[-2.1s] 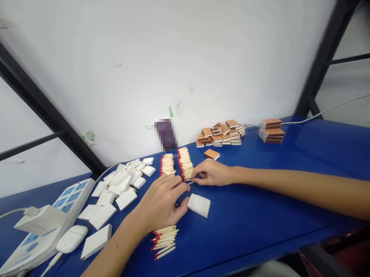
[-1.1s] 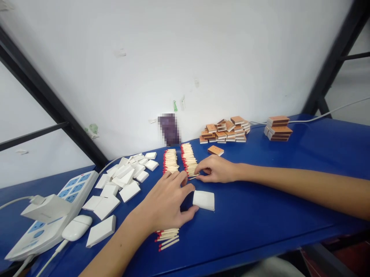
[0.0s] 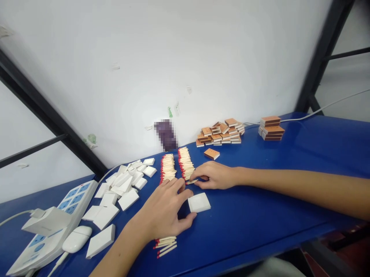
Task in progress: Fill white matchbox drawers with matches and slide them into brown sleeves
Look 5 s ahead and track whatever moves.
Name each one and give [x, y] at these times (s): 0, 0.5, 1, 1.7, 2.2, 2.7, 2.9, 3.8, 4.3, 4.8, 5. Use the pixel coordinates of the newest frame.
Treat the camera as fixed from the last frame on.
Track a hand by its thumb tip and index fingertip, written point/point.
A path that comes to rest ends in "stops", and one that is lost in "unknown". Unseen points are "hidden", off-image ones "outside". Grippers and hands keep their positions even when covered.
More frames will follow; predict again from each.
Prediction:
left hand: [192, 214]/[193, 200] [191, 214]/[190, 195] [182, 201]/[185, 188] [182, 200]/[185, 189] [182, 199]/[185, 189] [181, 196]/[184, 189] [181, 196]/[184, 190] [180, 191]/[173, 202] [160, 173]/[153, 186] [164, 174]/[157, 186] [159, 170]/[156, 180]

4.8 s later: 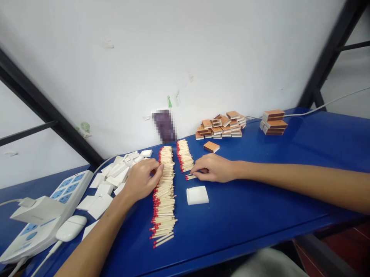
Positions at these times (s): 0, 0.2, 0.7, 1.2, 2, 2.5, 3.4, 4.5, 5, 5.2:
left hand: [161, 165]/[154, 177] [157, 161]/[153, 171] [152, 165]/[156, 164] [157, 169]/[158, 168] stops
right hand: [196, 174]/[195, 179] [196, 174]/[196, 179] [195, 173]/[188, 174] [195, 172]/[192, 177] [195, 172]/[188, 173] [195, 172]/[194, 177] [195, 172]/[186, 172] [195, 172]/[188, 172] [196, 172]/[190, 173] [196, 172]/[191, 174]

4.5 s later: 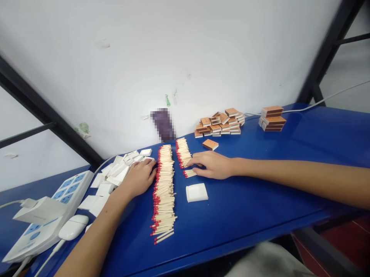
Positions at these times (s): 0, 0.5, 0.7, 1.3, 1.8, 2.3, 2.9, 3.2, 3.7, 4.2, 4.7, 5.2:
right hand: [194, 170]/[187, 170] [195, 170]/[189, 171] [195, 170]/[190, 172] [194, 171]/[188, 172] [194, 171]/[188, 172] [195, 170]/[189, 172] [194, 172]/[187, 172] [195, 173]/[188, 172] [195, 173]/[187, 171] [194, 179]/[189, 180] [194, 177]/[188, 177] [194, 176]/[188, 176]

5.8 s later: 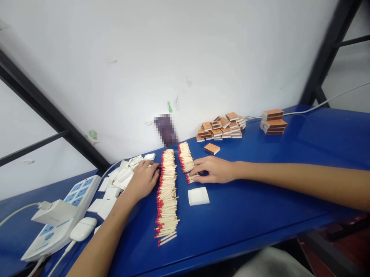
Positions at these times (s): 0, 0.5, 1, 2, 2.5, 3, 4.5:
left hand: [158, 169]/[160, 166] [181, 184]/[185, 181] [189, 198]/[191, 187] [194, 206]/[190, 189] [194, 204]/[194, 188] [192, 199]/[190, 189] [192, 200]/[190, 189]
right hand: [196, 180]/[190, 180] [195, 179]/[191, 177] [195, 180]/[192, 180] [195, 180]/[192, 184] [196, 180]/[195, 181] [194, 179]/[196, 180] [198, 180]/[199, 180]

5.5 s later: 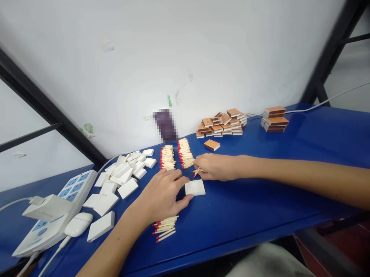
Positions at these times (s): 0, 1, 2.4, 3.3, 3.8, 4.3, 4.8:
small bunch of red-tipped matches: [198, 171] [195, 176] [194, 191] [196, 193] [198, 193] [196, 190] [195, 190]
single red-tipped match: hidden hidden hidden [193, 178] [193, 178] [193, 176] [195, 170]
left hand: [191, 195]/[189, 185] [192, 194]/[187, 184] [193, 194]/[187, 190] [197, 198]/[191, 192] [197, 198]/[193, 196] [194, 195]/[190, 193] [195, 194]/[191, 190]
right hand: [202, 175]/[204, 175] [200, 181]/[203, 181] [196, 190]/[196, 196] [206, 189]/[197, 201] [207, 192]/[206, 201] [201, 176]/[198, 180] [205, 169]/[203, 172]

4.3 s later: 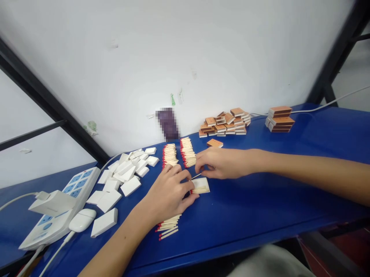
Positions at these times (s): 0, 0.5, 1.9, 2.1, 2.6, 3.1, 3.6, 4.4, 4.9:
left hand: [197, 194]/[193, 192] [198, 193]/[194, 189] [195, 186]/[191, 186] [195, 186]/[190, 185] [197, 188]/[192, 185] [198, 193]/[192, 191] [199, 194]/[194, 189] [197, 194]/[195, 191] [196, 195]/[192, 192]
right hand: [204, 176]/[201, 180] [208, 168]/[206, 172] [197, 188]/[200, 188] [196, 180]/[201, 181] [198, 163]/[205, 164] [197, 163]/[195, 165] [199, 167]/[197, 168] stops

